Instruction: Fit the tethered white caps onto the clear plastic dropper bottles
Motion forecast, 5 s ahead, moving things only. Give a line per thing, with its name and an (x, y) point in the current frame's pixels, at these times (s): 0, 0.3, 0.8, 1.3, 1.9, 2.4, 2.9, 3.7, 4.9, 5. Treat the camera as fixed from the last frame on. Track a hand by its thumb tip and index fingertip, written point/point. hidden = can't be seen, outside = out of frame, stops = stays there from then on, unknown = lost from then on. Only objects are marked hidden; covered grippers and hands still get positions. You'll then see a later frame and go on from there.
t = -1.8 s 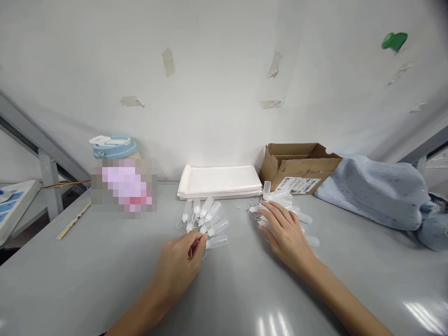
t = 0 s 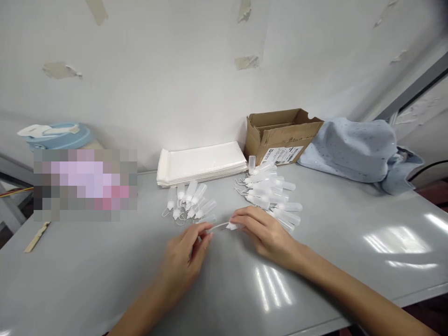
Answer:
clear dropper bottle with white cap: (238, 225) (240, 224) (238, 232) (236, 236) (234, 239) (234, 232) (234, 233) stops
left hand: (209, 236)/(212, 231) (212, 238)/(219, 238) (215, 242)/(222, 242) (216, 243)/(222, 243) (218, 246)/(224, 248) (215, 237)/(218, 249) (214, 242)/(215, 256) (216, 242)/(216, 257) (210, 246)/(216, 250) (210, 246)/(216, 250)
right hand: (249, 225)/(231, 224) (247, 224)/(232, 221) (248, 231)/(231, 231) (248, 233)/(230, 235) (238, 240)/(228, 246) (236, 240)/(230, 225) (241, 233)/(232, 229) (241, 236)/(232, 230) (238, 238)/(230, 237) (237, 239)/(229, 236)

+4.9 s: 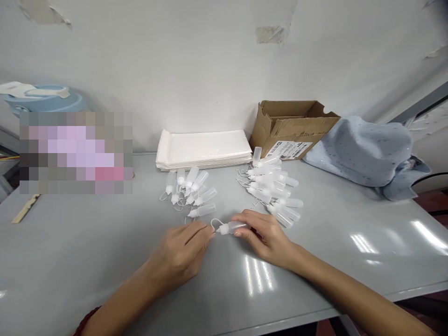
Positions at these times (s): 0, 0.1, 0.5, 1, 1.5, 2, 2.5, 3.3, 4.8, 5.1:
clear dropper bottle with white cap: (232, 228) (232, 226) (188, 183) hidden hidden hidden hidden hidden hidden hidden
clear dropper bottle with white cap: hidden hidden hidden (259, 191) (253, 195) (240, 216) (237, 222) (237, 224) (233, 218) (234, 220)
left hand: (208, 234)/(214, 239) (208, 234)/(214, 238) (177, 204)/(178, 209) (175, 197)/(179, 193) (195, 213)/(198, 209) (207, 221)/(212, 212) (208, 226)/(217, 226) (210, 225)/(219, 226) (208, 220)/(210, 226) (211, 224)/(212, 233)
right hand: (238, 229)/(229, 227) (236, 229)/(228, 226) (253, 200)/(248, 189) (255, 196)/(251, 192) (252, 200)/(246, 191) (243, 219)/(234, 213) (241, 222)/(231, 217) (241, 225)/(231, 222) (238, 224)/(234, 213) (242, 220)/(232, 215)

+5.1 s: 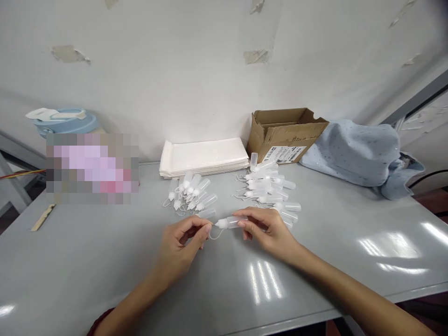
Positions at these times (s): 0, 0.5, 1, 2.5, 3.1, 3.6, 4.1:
clear dropper bottle with white cap: (232, 222) (232, 224) (232, 220) (207, 205) stops
clear dropper bottle with white cap: hidden hidden hidden (253, 199) (249, 216) (241, 227) (238, 234)
left hand: (210, 226)/(212, 235) (212, 228)/(214, 239) (204, 219)/(210, 229) (190, 208)/(191, 209) (209, 224)/(211, 217) (215, 233)/(219, 239) (221, 240)/(228, 238)
right hand: (239, 222)/(230, 218) (241, 225)/(232, 222) (241, 221)/(234, 215) (254, 203)/(246, 200) (250, 221)/(237, 215) (241, 230)/(230, 225) (240, 237)/(226, 225)

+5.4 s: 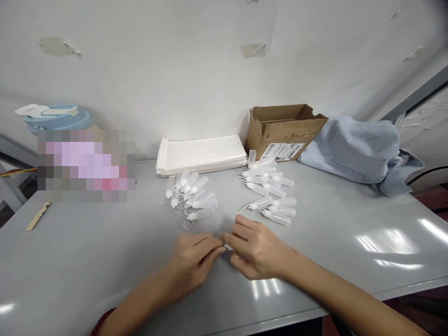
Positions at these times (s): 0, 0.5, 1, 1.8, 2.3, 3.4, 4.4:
clear dropper bottle with white cap: (232, 245) (235, 225) (232, 230) (231, 234) (233, 223) (227, 224) (205, 206)
left hand: (221, 246)/(224, 253) (209, 233)/(215, 233) (210, 237)/(218, 240) (213, 239)/(217, 243) (210, 231)/(214, 233) (206, 227)/(209, 230) (201, 220)/(204, 214)
right hand: (234, 249)/(230, 249) (237, 233)/(230, 219) (237, 236)/(228, 227) (234, 237)/(225, 228) (239, 227)/(229, 216) (234, 230)/(226, 216) (250, 208)/(240, 207)

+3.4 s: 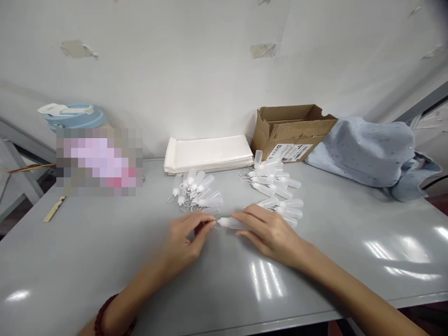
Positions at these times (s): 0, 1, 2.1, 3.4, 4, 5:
clear dropper bottle with white cap: (232, 223) (211, 204) stops
clear dropper bottle with white cap: hidden (256, 207) (245, 225) (246, 231) (246, 235) (241, 222)
left hand: (211, 224)/(215, 228) (208, 218)/(210, 212) (219, 233)/(226, 234) (222, 239)/(227, 246) (223, 241)/(228, 249) (215, 230)/(222, 231)
right hand: (240, 229)/(232, 215) (255, 208)/(246, 207) (246, 230)/(232, 219) (247, 236)/(233, 229) (245, 240)/(232, 230) (244, 228)/(235, 215)

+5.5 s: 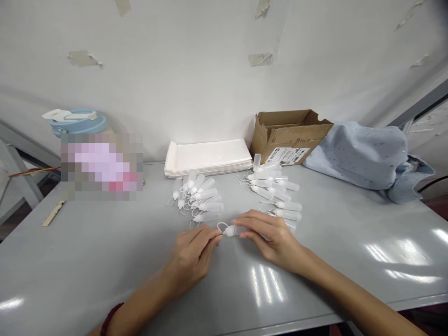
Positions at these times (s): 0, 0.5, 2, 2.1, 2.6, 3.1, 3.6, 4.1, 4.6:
clear dropper bottle with white cap: (238, 230) (238, 225) (215, 221) (209, 220) (211, 216) hidden hidden hidden hidden
clear dropper bottle with white cap: hidden hidden (289, 207) (288, 205) (284, 203) (247, 219) (246, 219) (246, 220) (246, 224)
left hand: (217, 236)/(223, 240) (215, 232)/(221, 235) (214, 228)/(221, 223) (211, 223)/(218, 221) (208, 222)/(217, 215) (216, 228)/(221, 225) (211, 222)/(216, 219) (212, 228)/(221, 230) (206, 224)/(210, 228)
right hand: (244, 231)/(230, 225) (243, 228)/(232, 221) (287, 207)/(286, 206) (287, 207)/(287, 208) (284, 206)/(280, 207) (251, 222)/(240, 218) (249, 220)/(240, 222) (249, 222)/(239, 225) (252, 226)/(242, 219)

